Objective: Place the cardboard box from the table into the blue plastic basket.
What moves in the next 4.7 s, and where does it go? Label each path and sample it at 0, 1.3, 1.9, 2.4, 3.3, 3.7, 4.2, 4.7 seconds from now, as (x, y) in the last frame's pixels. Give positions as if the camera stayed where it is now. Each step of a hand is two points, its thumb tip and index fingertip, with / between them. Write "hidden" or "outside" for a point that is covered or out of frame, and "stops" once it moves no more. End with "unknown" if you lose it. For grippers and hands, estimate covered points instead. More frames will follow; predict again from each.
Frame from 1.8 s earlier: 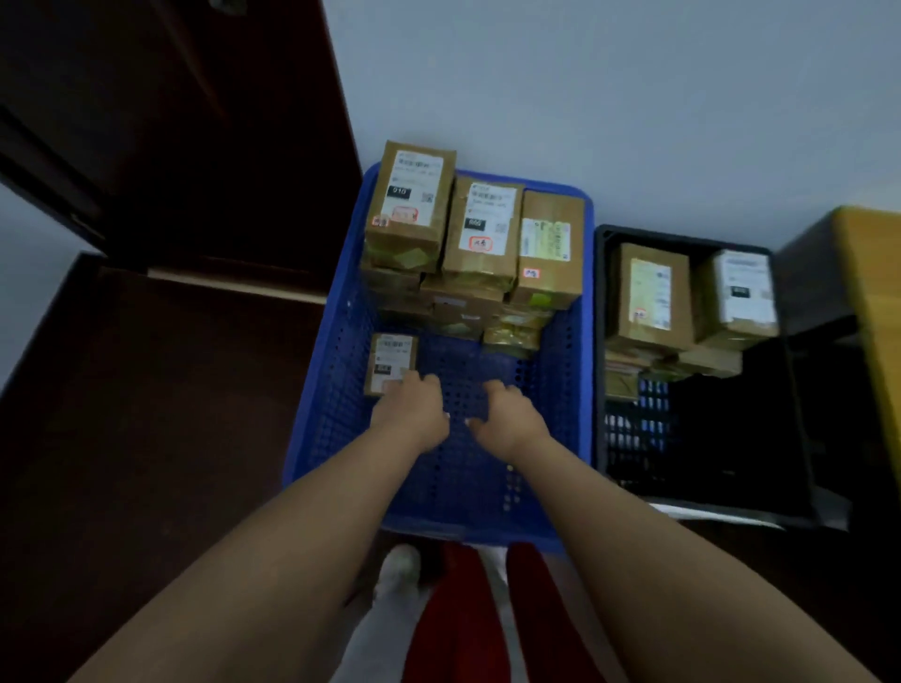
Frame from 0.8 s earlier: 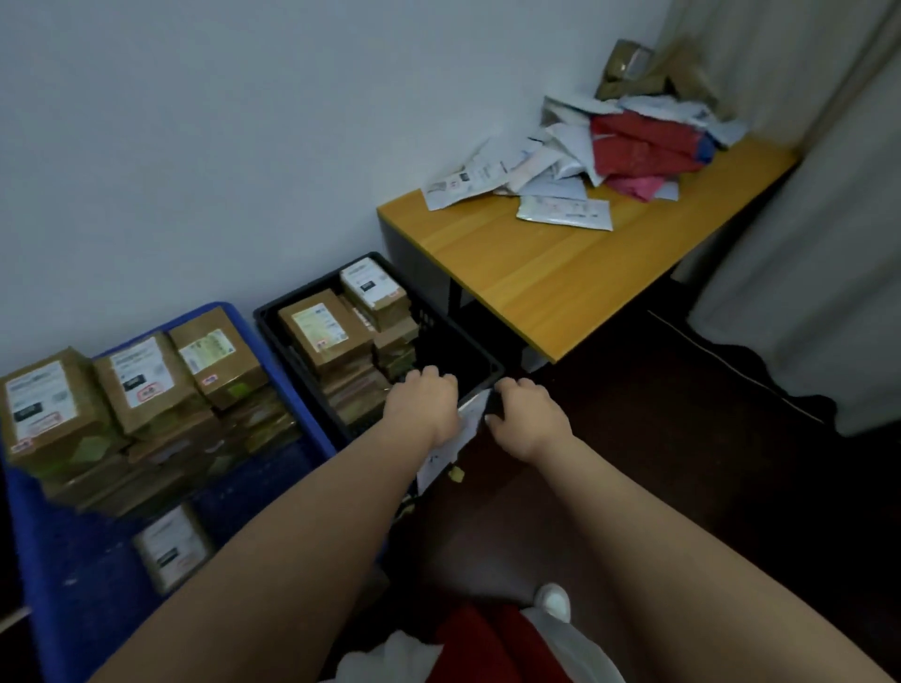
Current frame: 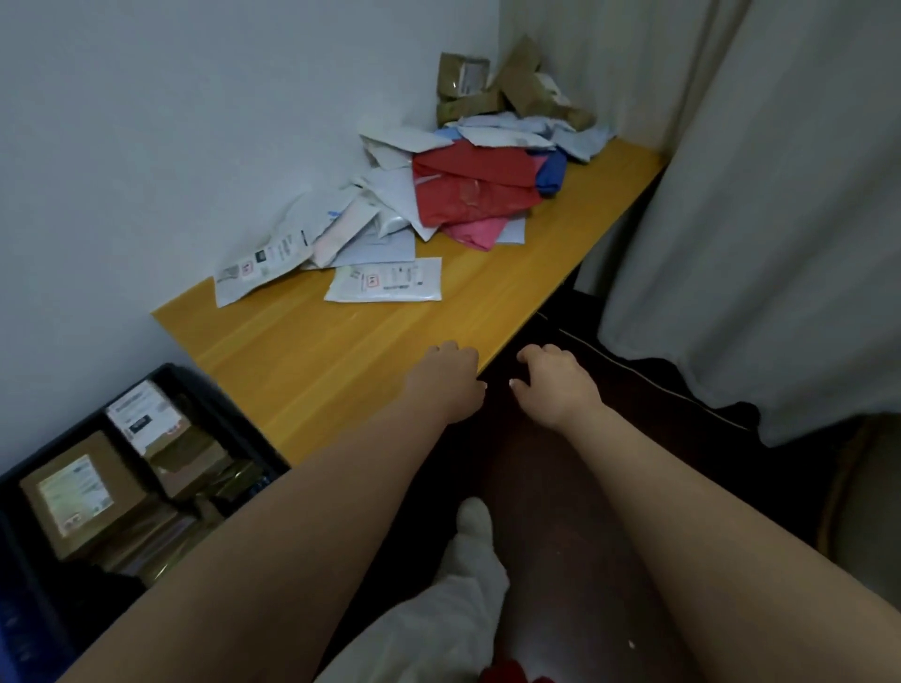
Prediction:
flat cardboard box with 060 label: (535, 93) (535, 93) (539, 89) (508, 43) (372, 148) (318, 224) (102, 501) outside
left hand: (483, 379)/(470, 357) (543, 102)/(530, 76) (542, 110)/(520, 61) (510, 85)/(471, 31) (375, 149)/(340, 170) (336, 231)/(292, 255) (143, 508)/(34, 572) outside
right hand: (510, 377)/(520, 355) (569, 116)/(569, 110) (570, 93)/(571, 97) (548, 32)/(536, 43) (406, 149)/(381, 130) (353, 210)/(323, 195) (136, 460)/(106, 448) outside

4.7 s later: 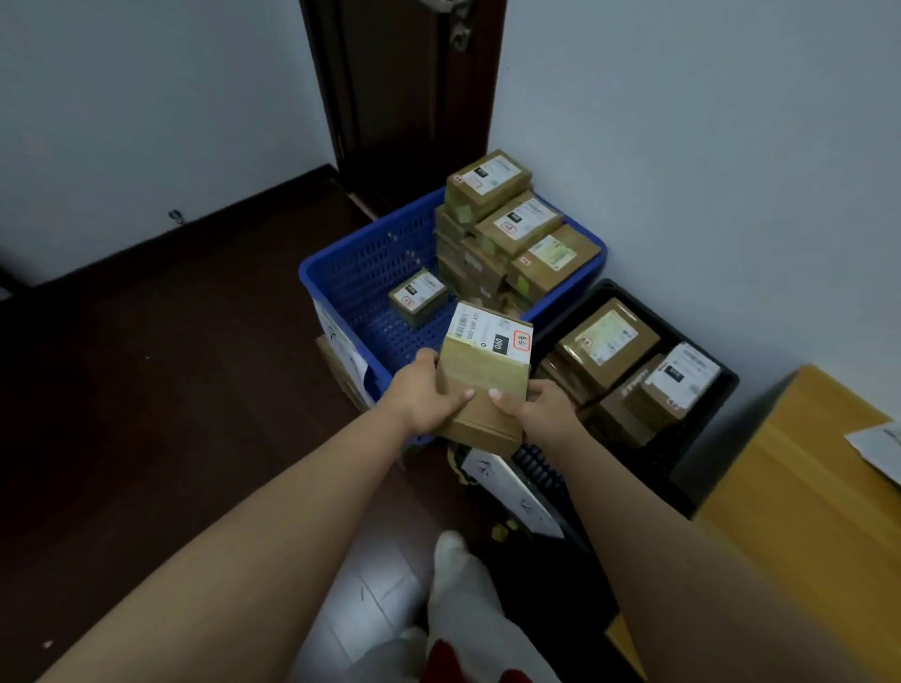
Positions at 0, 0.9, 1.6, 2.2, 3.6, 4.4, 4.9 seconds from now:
flat cardboard box with 060 label: (484, 375) (484, 238) (524, 192) (516, 189) hidden hidden hidden
left hand: (473, 387)/(438, 357) (470, 250)/(466, 231) (489, 225)/(501, 188) (473, 224)/(494, 201) outside outside outside
right hand: (488, 390)/(513, 387) (482, 253)/(511, 272) (500, 229)/(544, 219) (504, 236)/(537, 223) outside unknown

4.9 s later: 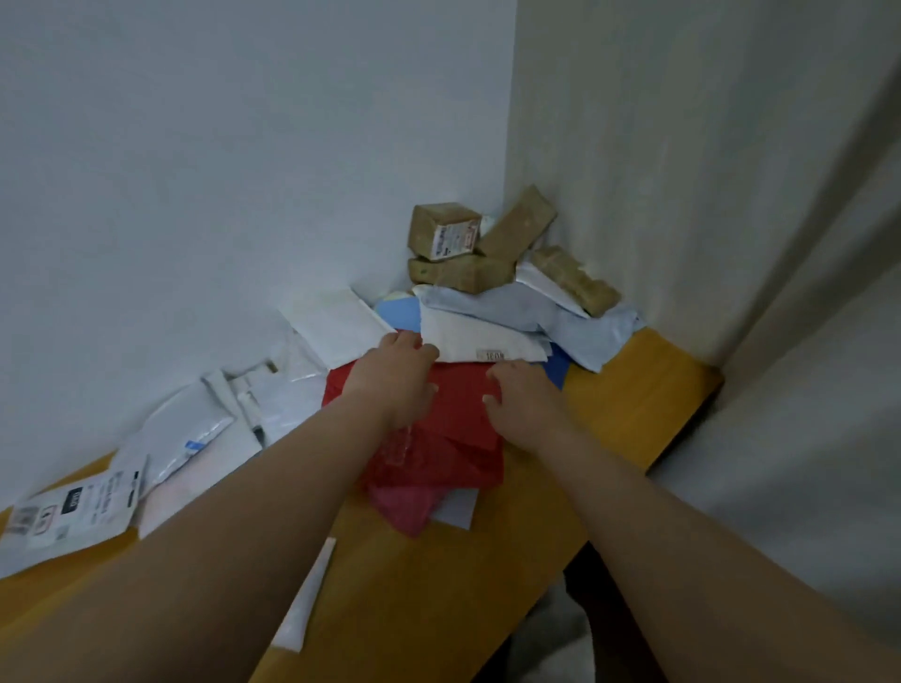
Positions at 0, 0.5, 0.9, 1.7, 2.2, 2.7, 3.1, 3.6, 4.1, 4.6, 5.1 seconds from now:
long taped cardboard box with 010 label: (459, 273) (459, 273) (468, 277) (470, 250) (457, 258) (452, 330) (477, 228) (372, 323) outside hidden hidden
left hand: (435, 383)/(433, 349) (481, 298)/(462, 275) (468, 291)/(461, 260) (431, 289)/(389, 257) (383, 299)/(327, 285) (421, 340)/(381, 327) (476, 274)/(428, 259) (438, 375)/(318, 356) outside unknown
right hand: (484, 391)/(490, 376) (527, 284)/(525, 276) (498, 282)/(496, 253) (499, 252)/(508, 244) (531, 274)/(502, 284) (495, 247)/(487, 242) (520, 275)/(514, 224) (430, 366)/(413, 306) outside unknown

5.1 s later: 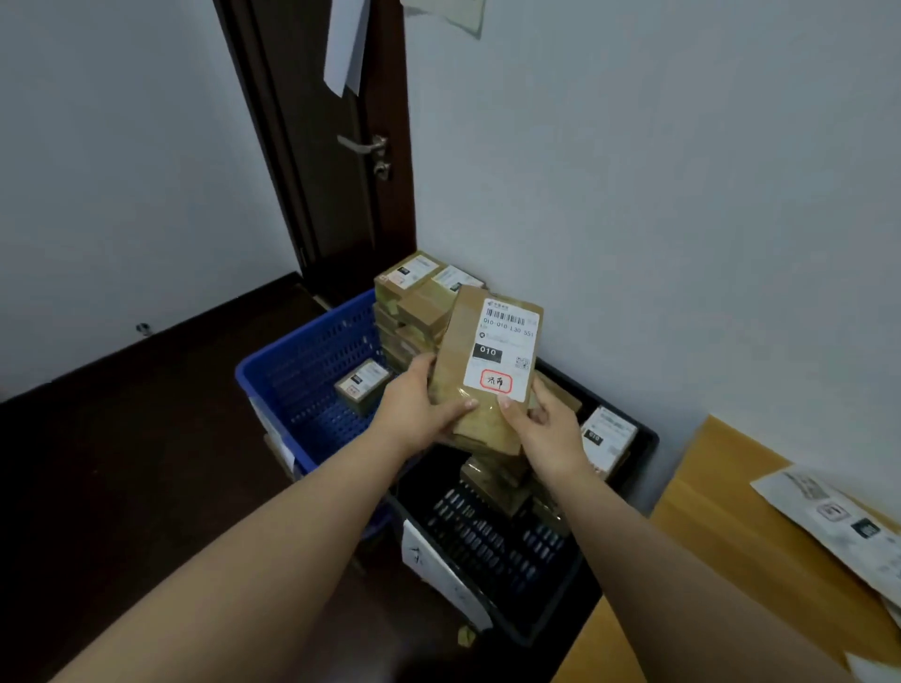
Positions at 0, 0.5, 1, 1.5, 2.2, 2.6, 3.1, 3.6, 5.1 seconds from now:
long taped cardboard box with 010 label: (486, 369) (440, 354) (439, 359) (480, 325) (483, 322) (479, 328) (479, 328) (479, 328) hidden
left hand: (477, 401)/(439, 353) (427, 348)/(411, 331) (409, 353)/(416, 343) (445, 342)/(452, 307) (436, 336)/(454, 309) (412, 340)/(432, 321) (353, 369)/(380, 348) (424, 472)/(455, 454) unknown
right hand: (498, 395)/(513, 362) (452, 354)/(453, 375) (427, 365)/(450, 375) (462, 340)/(483, 341) (464, 340)/(503, 340) (435, 344)/(462, 339) (371, 380)/(403, 378) (444, 509)/(483, 510) unknown

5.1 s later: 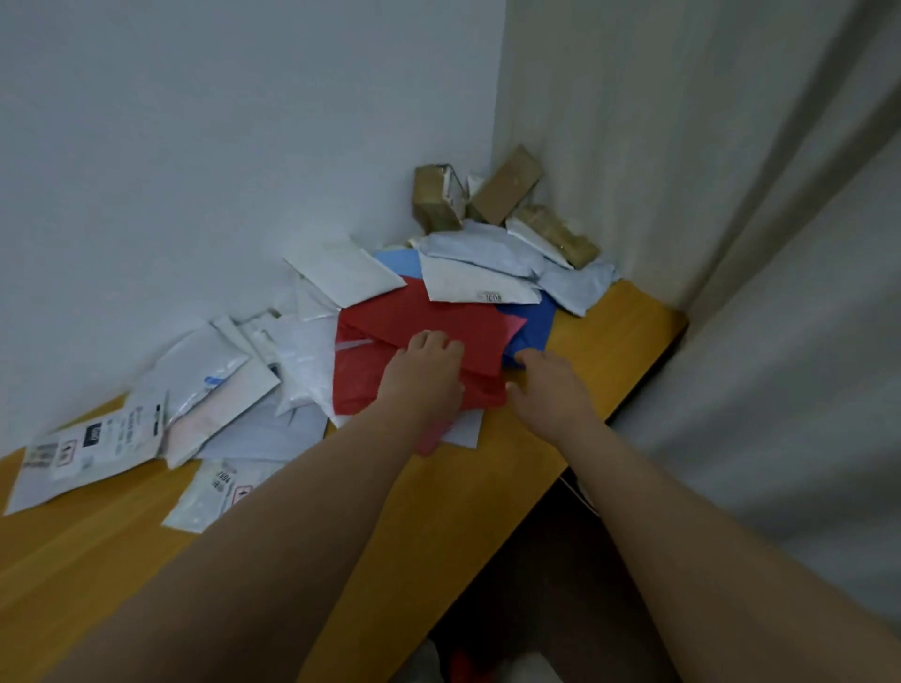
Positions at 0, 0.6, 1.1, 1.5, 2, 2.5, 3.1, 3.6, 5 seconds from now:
small cube-like cardboard box with red stickers: (439, 197) (439, 197) (445, 192) (438, 192) (433, 210) (399, 182) (376, 210) (390, 308) hidden
left hand: (459, 377)/(456, 340) (457, 255)/(436, 235) (454, 199)/(420, 181) (439, 194)/(409, 178) (399, 173)/(406, 184) (389, 169)/(371, 153) (359, 200)/(314, 192) (393, 312)/(353, 324) unknown
right hand: (508, 378)/(516, 358) (471, 244)/(470, 232) (481, 226)/(481, 218) (482, 223)/(482, 215) (458, 182)/(445, 198) (444, 168)/(415, 184) (423, 199)/(398, 218) (420, 294)/(410, 302) unknown

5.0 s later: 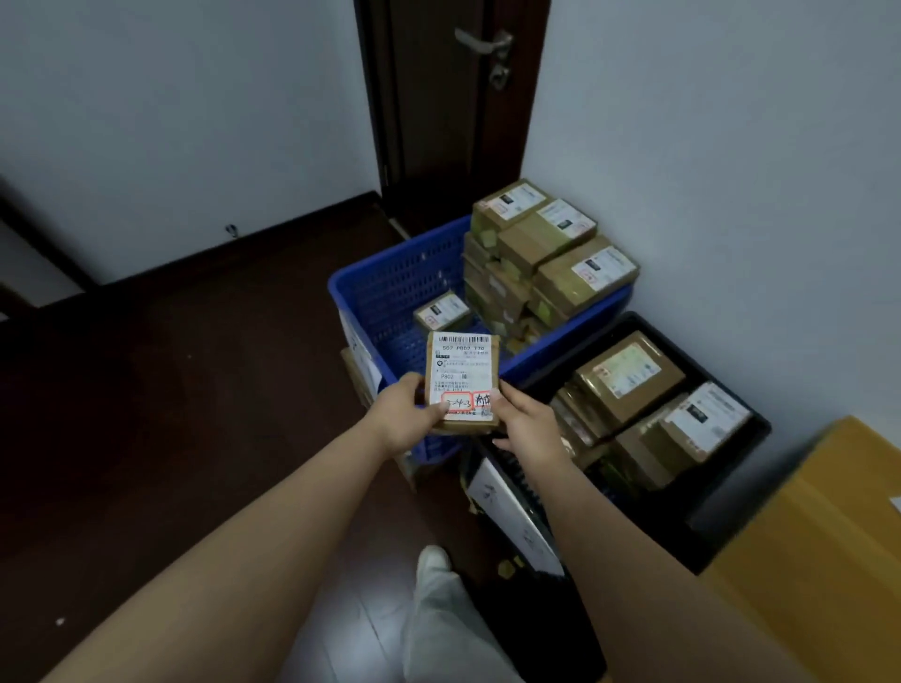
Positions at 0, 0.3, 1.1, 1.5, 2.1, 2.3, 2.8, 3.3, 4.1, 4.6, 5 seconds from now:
small cube-like cardboard box with red stickers: (462, 380) (422, 294) (419, 284) (434, 288) (433, 282) (429, 252) hidden hidden hidden hidden hidden
left hand: (448, 402)/(434, 386) (403, 312)/(400, 304) (400, 284)/(403, 289) (411, 296)/(425, 291) (415, 294)/(431, 280) (425, 270)/(442, 262) (490, 201)/(503, 208) (602, 287)/(622, 297) outside unknown
right hand: (492, 392)/(497, 380) (439, 297)/(443, 296) (417, 301)/(429, 306) (420, 310)/(435, 303) (421, 304)/(446, 304) (439, 280)/(464, 288) (499, 230)/(524, 234) (600, 331)/(627, 350) outside unknown

